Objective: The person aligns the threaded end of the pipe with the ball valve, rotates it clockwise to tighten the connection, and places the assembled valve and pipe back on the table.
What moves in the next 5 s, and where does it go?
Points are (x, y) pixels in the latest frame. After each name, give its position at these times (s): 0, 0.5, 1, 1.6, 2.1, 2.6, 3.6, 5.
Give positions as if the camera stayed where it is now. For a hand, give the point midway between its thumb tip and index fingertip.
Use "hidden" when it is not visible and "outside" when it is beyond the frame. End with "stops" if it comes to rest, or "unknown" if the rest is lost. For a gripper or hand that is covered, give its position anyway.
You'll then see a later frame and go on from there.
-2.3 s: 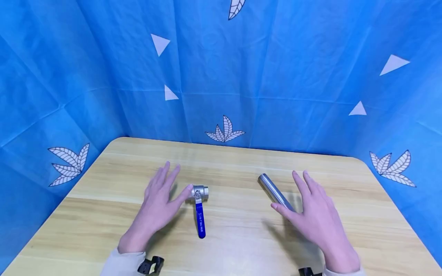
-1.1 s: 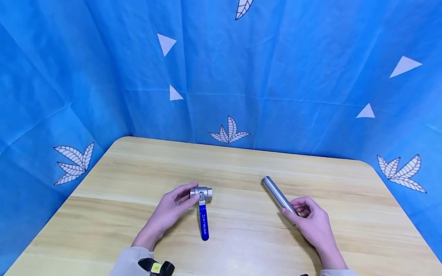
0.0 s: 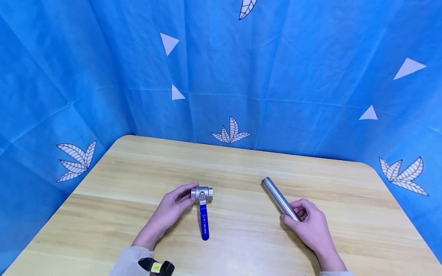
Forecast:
metal ball valve with blue handle: (203, 201) (202, 200) (203, 201) (202, 194) (205, 198) (209, 201) (213, 204) (212, 205)
steel pipe: (281, 199) (277, 199) (277, 198) (274, 196) (269, 199) (259, 201) (253, 201) (251, 204)
left hand: (193, 192) (197, 195) (197, 196) (196, 191) (201, 194) (204, 197) (209, 200) (208, 200)
right hand: (282, 212) (281, 210) (283, 212) (287, 202) (284, 202) (274, 202) (268, 201) (263, 204)

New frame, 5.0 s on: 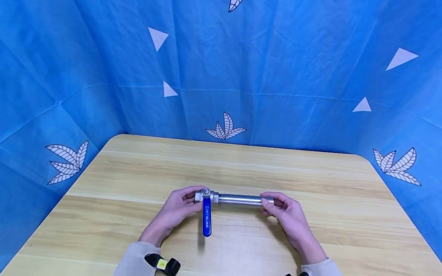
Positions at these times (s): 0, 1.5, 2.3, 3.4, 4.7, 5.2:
left hand: (203, 197) (206, 200) (210, 197) (213, 200) stops

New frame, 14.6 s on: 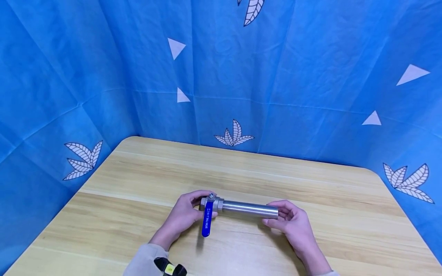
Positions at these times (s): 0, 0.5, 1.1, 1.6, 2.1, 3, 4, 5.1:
right hand: (263, 215) (263, 214) (263, 213) (262, 211) (261, 213) (261, 211) (259, 214) (261, 205)

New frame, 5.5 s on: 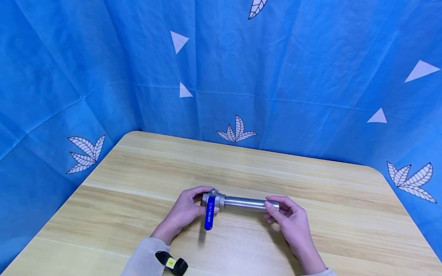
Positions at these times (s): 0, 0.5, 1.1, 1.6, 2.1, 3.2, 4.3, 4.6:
right hand: (263, 202) (263, 207) (262, 206) (263, 205) (263, 205) (260, 209) stops

